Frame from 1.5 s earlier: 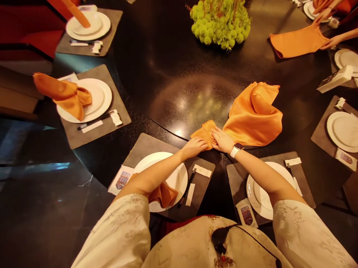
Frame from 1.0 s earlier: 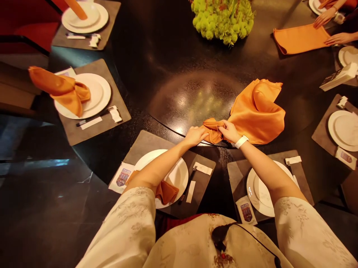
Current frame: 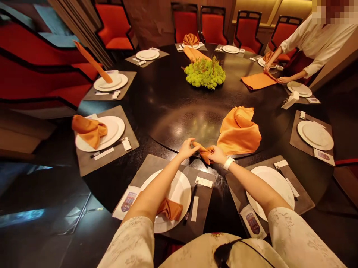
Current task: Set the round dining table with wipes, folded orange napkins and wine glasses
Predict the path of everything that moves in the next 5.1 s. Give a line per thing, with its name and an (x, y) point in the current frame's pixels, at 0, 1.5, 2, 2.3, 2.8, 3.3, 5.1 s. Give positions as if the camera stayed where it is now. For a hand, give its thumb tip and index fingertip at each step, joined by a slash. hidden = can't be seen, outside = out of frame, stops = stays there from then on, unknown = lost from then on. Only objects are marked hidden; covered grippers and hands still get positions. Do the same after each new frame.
orange cloth napkin: (204, 152) (265, 186) (262, 184) (261, 184) (262, 185) (261, 187) (250, 184)
left hand: (200, 147)/(197, 140) (279, 190)/(276, 189) (267, 196)/(254, 189) (262, 202)/(252, 192) (266, 207)/(259, 194) (259, 206)/(252, 191) unknown
right hand: (207, 156)/(207, 153) (282, 187)/(280, 187) (286, 180)/(279, 182) (285, 180)/(279, 181) (286, 182)/(279, 180) (291, 190)/(288, 181) outside

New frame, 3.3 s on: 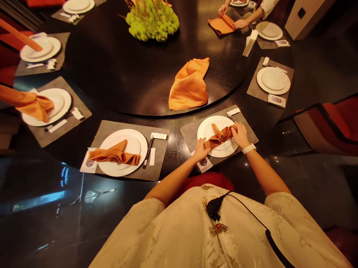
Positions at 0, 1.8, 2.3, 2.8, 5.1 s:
orange cloth napkin: (219, 136) (212, 136) stops
orange cloth napkin: (189, 86) hidden outside outside outside
right hand: (232, 128)/(235, 123) (186, 177)/(181, 146) unknown

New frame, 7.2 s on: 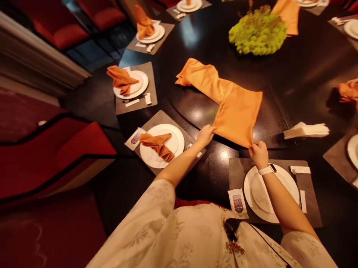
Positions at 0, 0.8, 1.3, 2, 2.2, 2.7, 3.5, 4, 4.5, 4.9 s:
orange cloth napkin: (239, 115) (236, 116) (234, 119) (234, 121) (234, 122) (236, 122) (233, 129) stops
left hand: (211, 133)/(216, 129) (215, 132)/(214, 120) (211, 132)/(213, 131) (215, 129)/(212, 125) (217, 130)/(211, 122) (215, 130)/(220, 123) (221, 132)/(218, 129) unknown
right hand: (250, 148)/(248, 148) (248, 141)/(251, 137) (243, 143)/(242, 146) (247, 141)/(250, 139) (247, 142)/(250, 139) (250, 140)/(249, 136) (251, 141)/(253, 141) unknown

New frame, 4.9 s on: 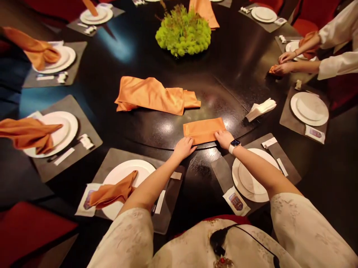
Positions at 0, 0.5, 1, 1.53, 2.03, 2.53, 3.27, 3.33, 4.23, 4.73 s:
orange cloth napkin: (204, 130) (202, 139) (197, 147) (197, 150) (188, 143) (194, 140) (193, 142) (191, 140) (203, 140) (206, 138)
left hand: (195, 146)/(194, 142) (185, 136)/(184, 129) (187, 130)/(187, 126) (198, 145)/(201, 140) (198, 142)/(201, 134) unknown
right hand: (219, 139)/(216, 136) (215, 137)/(212, 130) (209, 153)/(204, 149) (207, 147)/(203, 147) (193, 136)/(197, 138) (201, 135)/(204, 135) (195, 136)/(193, 133) (195, 134)/(193, 131) (208, 148)/(204, 139) (209, 133)/(207, 132)

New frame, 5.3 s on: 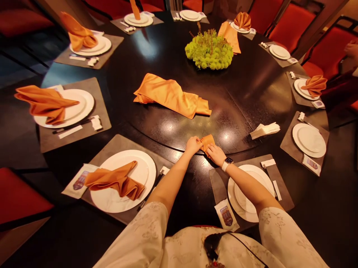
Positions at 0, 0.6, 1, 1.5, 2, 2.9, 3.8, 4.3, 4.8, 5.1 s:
orange cloth napkin: (208, 143) (212, 190) (262, 207) (262, 196) (262, 196) (254, 194) stops
orange cloth napkin: (168, 95) (168, 95) (168, 95) (168, 95) (168, 95) (168, 95) (165, 94) (179, 104) (209, 125) (193, 202)
left hand: (201, 143)/(199, 142) (209, 170)/(212, 172) (233, 189)/(232, 189) (251, 189)/(250, 186) (245, 189)/(241, 184) (231, 192)/(228, 187) (196, 115)/(193, 111) unknown
right hand: (208, 154)/(206, 151) (220, 190)/(220, 188) (260, 204)/(264, 203) (259, 187)/(260, 186) (266, 181)/(260, 185) (271, 185)/(265, 181) unknown

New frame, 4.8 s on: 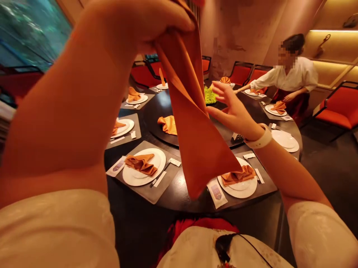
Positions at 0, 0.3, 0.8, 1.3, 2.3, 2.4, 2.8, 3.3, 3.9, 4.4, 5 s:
orange cloth napkin: (196, 119) (185, 146) (149, 136) (182, 138) (195, 146) (192, 142) (199, 140) (205, 138) (199, 124) (204, 112) (203, 135)
left hand: outside/(173, 7) (188, 61)/(191, 60) (88, 80)/(100, 92) (147, 66)/(154, 59) (192, 121)/(185, 107) (183, 123)/(184, 113) (172, 124)/(175, 119) (171, 115)/(174, 105) (183, 84)/(183, 83) (187, 107)/(187, 111) (191, 146)/(188, 140)
right hand: (208, 110)/(209, 83) (191, 129)/(194, 129) (199, 122)/(205, 124) (170, 166)/(163, 167) unknown

